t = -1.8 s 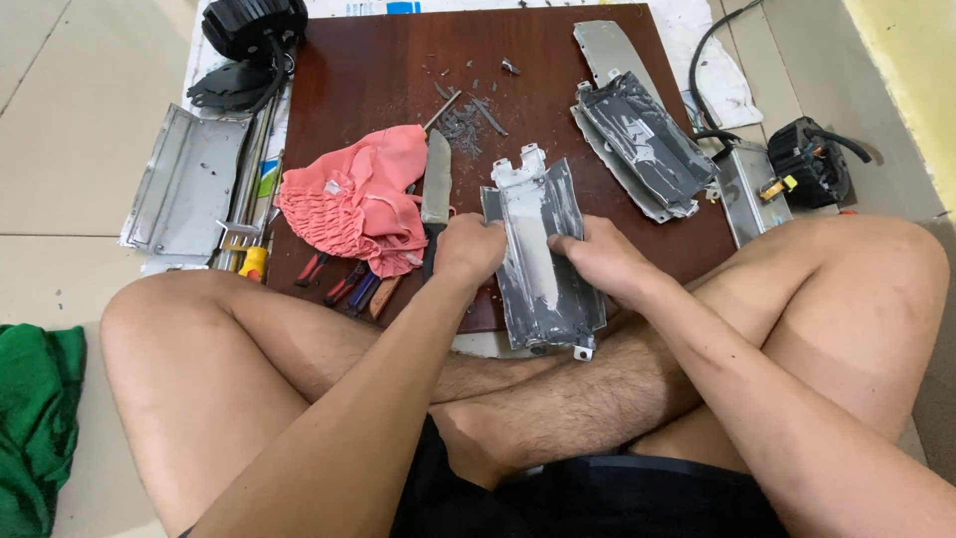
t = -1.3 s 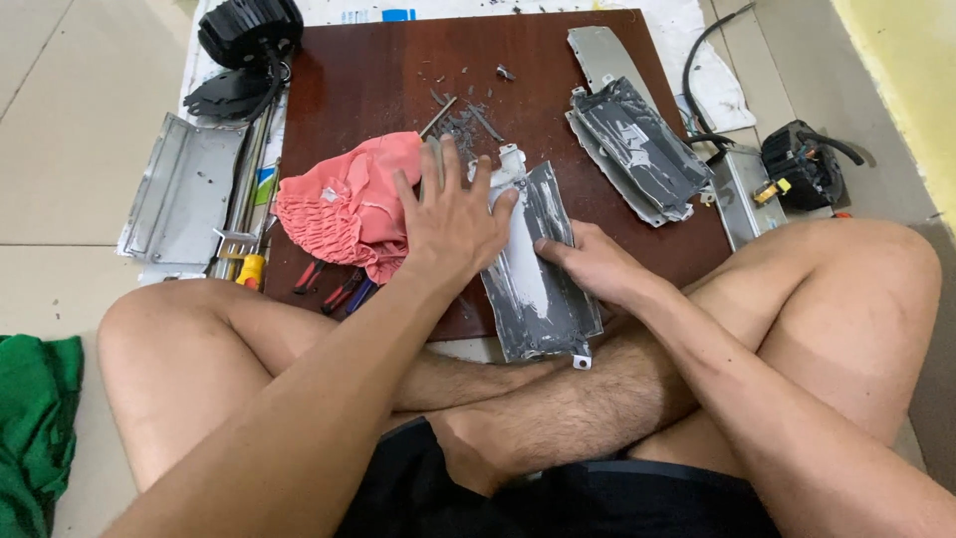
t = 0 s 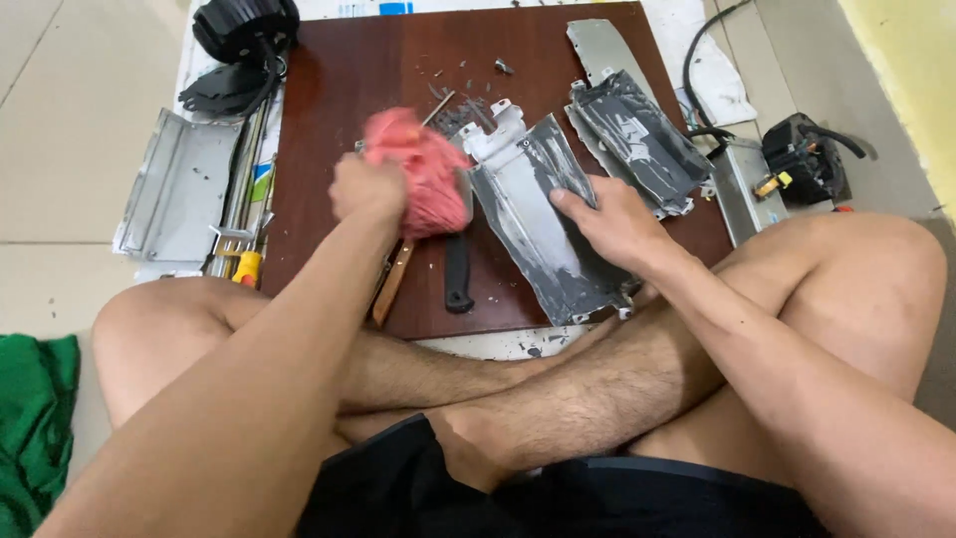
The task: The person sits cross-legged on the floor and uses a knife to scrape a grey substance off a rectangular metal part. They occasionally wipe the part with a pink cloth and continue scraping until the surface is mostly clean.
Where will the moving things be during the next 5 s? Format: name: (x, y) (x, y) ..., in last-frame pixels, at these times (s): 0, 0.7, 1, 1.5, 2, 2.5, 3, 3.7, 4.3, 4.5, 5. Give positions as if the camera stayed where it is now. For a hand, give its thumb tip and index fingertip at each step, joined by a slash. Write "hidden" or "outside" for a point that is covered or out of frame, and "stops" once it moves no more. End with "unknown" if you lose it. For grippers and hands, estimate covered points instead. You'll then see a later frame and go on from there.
grey-coated rectangular metal part: (541, 221) (540, 233) (535, 223) (546, 216) (560, 234) (563, 225) (553, 206) (571, 226) (573, 230) stops
pink cloth: (418, 172) (457, 188) (429, 178) (438, 173) (469, 211) (459, 200) (511, 249) (257, 158) stops
blue-handled screwdriver: (372, 270) (372, 270) (372, 270) (372, 270) (372, 270) (372, 270) (372, 270) (394, 242) (403, 231) (389, 244) (394, 252)
large black-handled knife: (457, 262) (457, 262) (457, 262) (457, 262) (457, 262) (457, 262) (457, 262) (472, 207) (464, 214) stops
small wooden-handled knife: (396, 272) (396, 272) (396, 272) (396, 272) (396, 272) (396, 272) (396, 272) (396, 272) (396, 272) (413, 233) (414, 252)
left hand: (388, 166)/(374, 169) (489, 150)/(482, 139) (384, 115)/(393, 127) (414, 106)/(411, 126) (502, 236)/(513, 200) (451, 138)/(429, 136) (573, 290)/(564, 288) (426, 210)/(407, 193) (403, 277)/(393, 259) (403, 285)/(394, 266) (377, 269)/(371, 267)
right hand: (553, 199)/(566, 216) (541, 212)/(556, 227) (548, 202)/(556, 220) (557, 198)/(568, 219) (570, 207)/(581, 222) (582, 232)/(590, 213) (584, 225)/(581, 204) (586, 244)/(602, 223) (591, 249)/(610, 222) (590, 250)/(607, 221) (585, 257)/(603, 228)

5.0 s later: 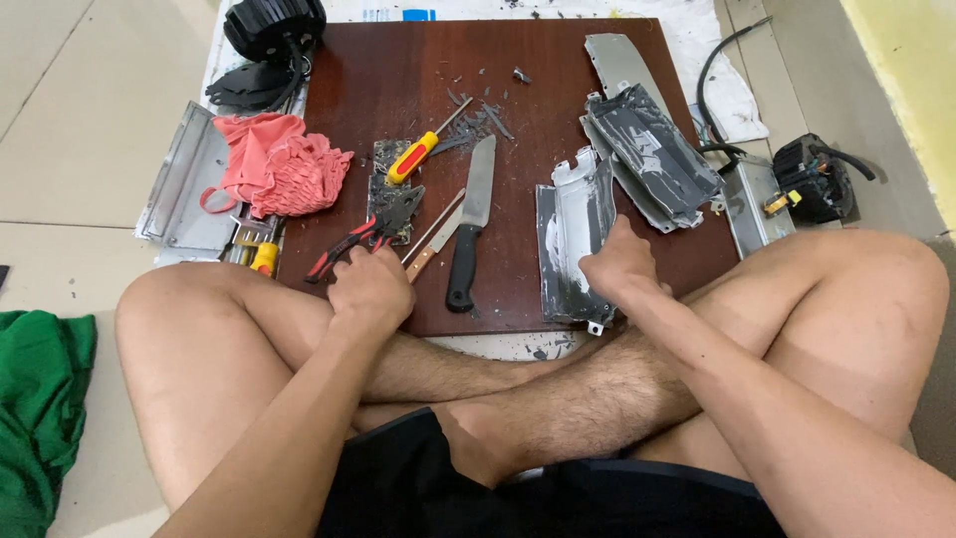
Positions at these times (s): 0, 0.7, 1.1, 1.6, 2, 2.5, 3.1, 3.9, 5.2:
left hand: (387, 271)/(381, 269) (528, 324)/(529, 296) (553, 322)/(547, 285) (549, 301)/(541, 273) (529, 291)/(530, 258) (547, 267)/(543, 254) (537, 278)/(537, 252) (543, 273)/(543, 246) (535, 284)/(536, 242)
right hand: (591, 263)/(609, 236) (588, 263)/(622, 224) (585, 265)/(618, 226) (577, 261)/(606, 228) (579, 269)/(610, 236) (582, 270)/(613, 235) (567, 273)/(607, 235) (576, 266)/(615, 230) (579, 273)/(634, 211)

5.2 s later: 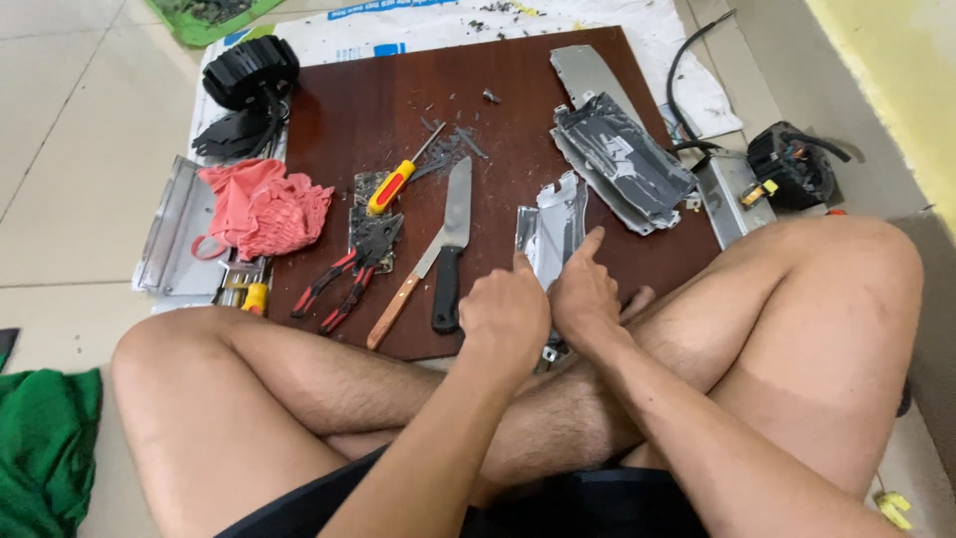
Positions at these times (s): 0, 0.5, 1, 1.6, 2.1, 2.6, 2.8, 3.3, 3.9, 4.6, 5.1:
blue-handled screwdriver: hidden hidden hidden hidden (477, 298) (477, 304) (479, 303) (476, 287) stops
left hand: (518, 300)/(517, 258) (516, 309)/(513, 271) (513, 326)/(517, 278) (508, 298)/(512, 262) (465, 335)/(474, 312) (460, 356)/(469, 322) (462, 357)/(472, 325) (471, 343)/(470, 313) (458, 337)/(462, 315) (476, 322)/(482, 319) (472, 327)/(469, 324)
right hand: (556, 286)/(606, 221) (558, 290)/(598, 196) (560, 297)/(596, 202) (567, 295)/(594, 207) (591, 243)/(576, 217) (597, 250)/(581, 235) (597, 251)/(583, 240) (557, 265)/(572, 244) (558, 264)/(577, 238) (555, 266)/(570, 243) (552, 263)/(568, 240)

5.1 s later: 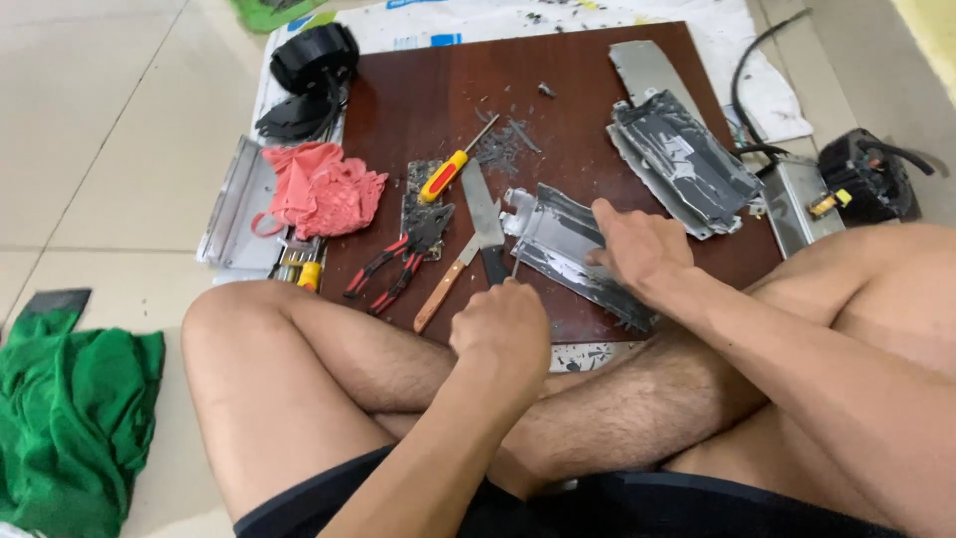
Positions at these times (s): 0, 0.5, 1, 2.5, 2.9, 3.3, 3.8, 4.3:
blue-handled screwdriver: (514, 273) (521, 271) (519, 276) (524, 276) (525, 283) (529, 284) (533, 286) (539, 294)
left hand: (512, 319)/(507, 316) (523, 320)/(515, 288) (514, 333)/(511, 292) (512, 336)/(517, 289) (513, 341)/(514, 295) (519, 342)/(521, 298) (526, 344)/(529, 298) (530, 358)/(530, 309)

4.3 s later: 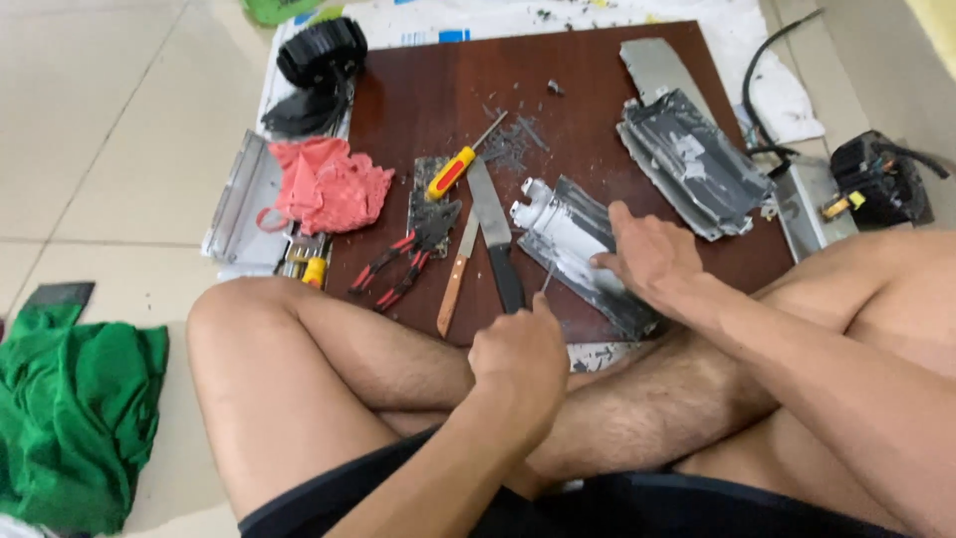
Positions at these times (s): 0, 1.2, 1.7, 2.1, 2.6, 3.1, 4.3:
blue-handled screwdriver: (542, 288) (530, 272) (544, 294) (513, 278) (503, 271) (520, 289) (525, 288)
left hand: (533, 352)/(534, 303) (516, 319)/(523, 287) (527, 325)/(538, 308) (494, 306)/(510, 285) (492, 300)/(508, 286) (501, 307)/(524, 296) (513, 306)/(533, 293)

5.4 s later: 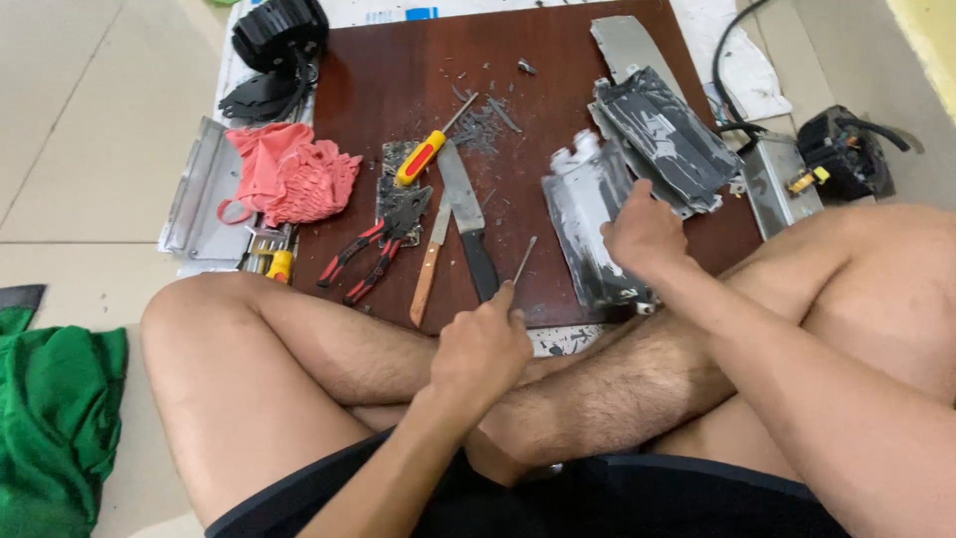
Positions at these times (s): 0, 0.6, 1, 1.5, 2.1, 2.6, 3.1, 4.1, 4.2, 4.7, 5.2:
blue-handled screwdriver: (517, 275) hidden hidden hidden hidden hidden hidden (554, 224) hidden hidden hidden
left hand: (514, 318)/(512, 289) (559, 301)/(545, 269) (568, 295)/(558, 259) (562, 295)/(550, 264) (556, 273)/(550, 238) (560, 280)/(554, 247) (558, 263)/(550, 233) (539, 244)/(553, 225) (540, 261)/(551, 229) (567, 247)/(565, 224) (569, 248)/(569, 225)
right hand: (608, 225)/(639, 206) (599, 248)/(631, 221) (604, 250)/(634, 224) (597, 250)/(627, 225) (585, 255)/(617, 227) (595, 242)/(630, 216) (595, 251)/(626, 224) stops

